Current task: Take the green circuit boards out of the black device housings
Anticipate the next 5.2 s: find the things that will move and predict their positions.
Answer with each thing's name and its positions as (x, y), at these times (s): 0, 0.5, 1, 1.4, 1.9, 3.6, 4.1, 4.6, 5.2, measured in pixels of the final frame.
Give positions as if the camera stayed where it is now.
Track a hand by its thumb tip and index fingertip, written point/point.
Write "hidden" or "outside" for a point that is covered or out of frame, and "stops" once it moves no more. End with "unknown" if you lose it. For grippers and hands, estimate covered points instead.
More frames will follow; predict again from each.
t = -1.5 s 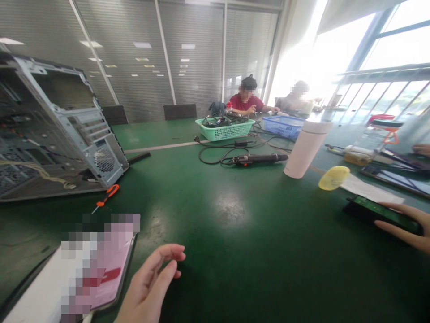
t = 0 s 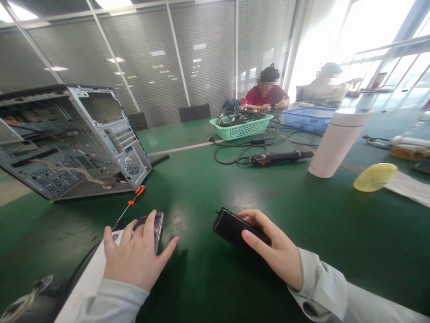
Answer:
black plastic device housing: (241, 232) (242, 232) (233, 236) (225, 246) (227, 257) (251, 236) (409, 221) outside outside
green circuit board with small screen: (242, 221) (243, 220) (237, 231) (232, 240) (225, 253) (201, 248) (209, 261) (213, 268) (215, 264)
right hand: (243, 229)/(238, 219) (242, 228)/(238, 217) (235, 224)/(232, 234) (230, 230)/(221, 249) (230, 268)/(221, 239) (250, 217)/(235, 247) (395, 222)/(400, 207) (324, 232)/(318, 195) (213, 279)/(212, 248)

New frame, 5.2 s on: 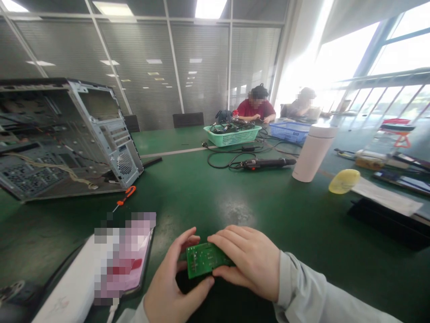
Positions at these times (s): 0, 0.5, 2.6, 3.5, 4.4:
black plastic device housing: (388, 224) (388, 224) (329, 209) (231, 230) (222, 244)
green circuit board with small screen: (210, 257) (233, 239) (333, 201) (229, 236) (221, 248)
left hand: (203, 272)/(196, 234) (197, 261)/(201, 240) (193, 259)/(202, 247) (188, 274)/(198, 240) (194, 265)/(198, 240)
right hand: (210, 269)/(207, 243) (229, 221)/(219, 251) (335, 215)/(332, 197) (234, 215)/(230, 235) (230, 257)/(219, 229)

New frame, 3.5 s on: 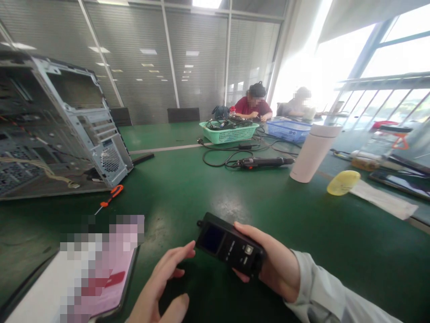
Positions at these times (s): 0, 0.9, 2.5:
black plastic device housing: (230, 246) (218, 264) (233, 243)
green circuit board with small screen: (225, 244) (216, 260) hidden
left hand: (178, 290)/(190, 250) (185, 280)/(190, 250) unknown
right hand: (231, 221)/(227, 243) (226, 272)/(215, 240) (232, 249)/(222, 222)

